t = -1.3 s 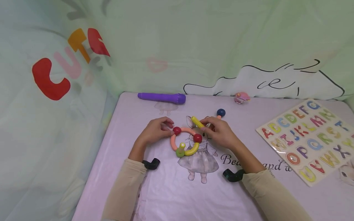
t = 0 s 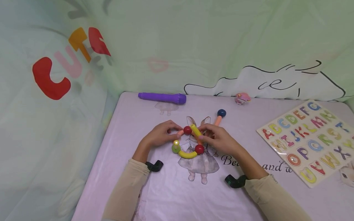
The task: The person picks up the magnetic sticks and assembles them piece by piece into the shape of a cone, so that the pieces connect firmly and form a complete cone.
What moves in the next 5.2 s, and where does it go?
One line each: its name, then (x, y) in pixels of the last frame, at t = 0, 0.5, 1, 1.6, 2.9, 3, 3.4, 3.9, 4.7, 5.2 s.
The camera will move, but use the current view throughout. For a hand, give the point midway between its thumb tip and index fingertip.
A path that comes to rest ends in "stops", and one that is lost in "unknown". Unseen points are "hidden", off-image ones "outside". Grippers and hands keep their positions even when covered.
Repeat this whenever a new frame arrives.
straight yellow magnetic stick: (197, 133) (198, 135) (199, 137) (200, 140) stops
right hand: (206, 135) (205, 137) (205, 139) (206, 142) (207, 144) (207, 144) (214, 132) (223, 118) (228, 112) (227, 112)

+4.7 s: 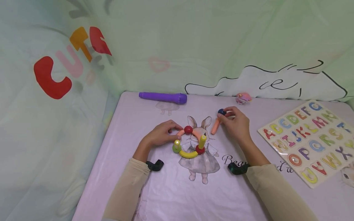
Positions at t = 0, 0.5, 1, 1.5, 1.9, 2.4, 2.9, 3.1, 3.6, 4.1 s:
straight pink magnetic stick: (216, 126) (216, 126) (217, 128) (217, 129) (217, 137) (216, 137) (213, 128) (212, 126) (210, 118) (203, 114)
blue magnetic ball: (222, 112) (220, 112) (216, 115) (201, 127) stops
right hand: (229, 112) (228, 112) (229, 116) (227, 120) (225, 127) (222, 129) (220, 119) (219, 116) (218, 111) (209, 113)

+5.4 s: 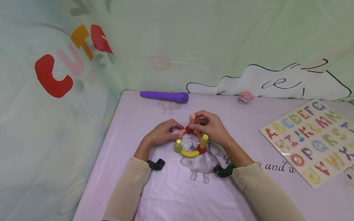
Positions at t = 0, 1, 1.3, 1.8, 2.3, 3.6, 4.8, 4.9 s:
blue magnetic ball: (204, 127) (204, 127) (204, 127) (204, 127) (205, 129) (208, 126) (208, 118) (208, 117)
right hand: (198, 122) (198, 123) (198, 123) (200, 125) (209, 126) (212, 126) (208, 119) (208, 117)

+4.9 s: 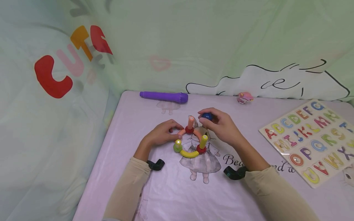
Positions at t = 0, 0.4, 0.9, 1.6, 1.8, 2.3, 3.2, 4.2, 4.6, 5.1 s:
straight yellow magnetic stick: (178, 144) (178, 144) (178, 144) (178, 144) (178, 144) (178, 144) (178, 144) (182, 137) stops
blue magnetic ball: (207, 117) (202, 114) (195, 114) (192, 115) (192, 115) (192, 116) (192, 116) (191, 119) stops
left hand: (191, 133) (191, 133) (191, 133) (191, 133) (191, 133) (191, 133) (187, 141) (192, 138) stops
right hand: (207, 117) (204, 115) (200, 114) (197, 116) (197, 116) (197, 117) (201, 114) (200, 117) (199, 119) (199, 120)

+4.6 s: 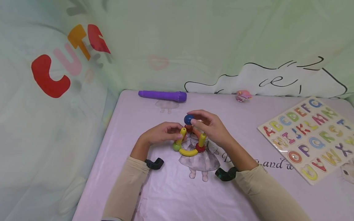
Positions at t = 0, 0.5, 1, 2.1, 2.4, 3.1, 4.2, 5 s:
blue magnetic ball: (189, 120) (189, 120) (188, 122) (187, 125) (186, 127) stops
left hand: (192, 136) (191, 136) (192, 135) (191, 136) (191, 137) (192, 128) (197, 128) (196, 128)
right hand: (197, 118) (197, 118) (197, 120) (196, 125) (195, 126) (208, 129) (208, 138) (204, 136)

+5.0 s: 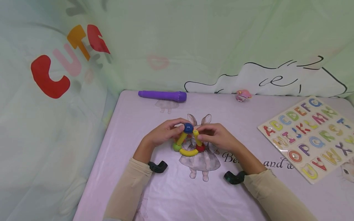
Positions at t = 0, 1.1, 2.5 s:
ring of curved magnetic sticks and balls: (189, 142) (189, 142) (210, 134)
straight yellow magnetic stick: (197, 138) (195, 137) (218, 129)
straight yellow magnetic stick: (181, 138) (182, 139) (206, 128)
blue magnetic ball: (188, 128) (190, 129) (215, 119)
left hand: (197, 128) (198, 129) (213, 132)
right hand: (204, 136) (203, 140) (226, 133)

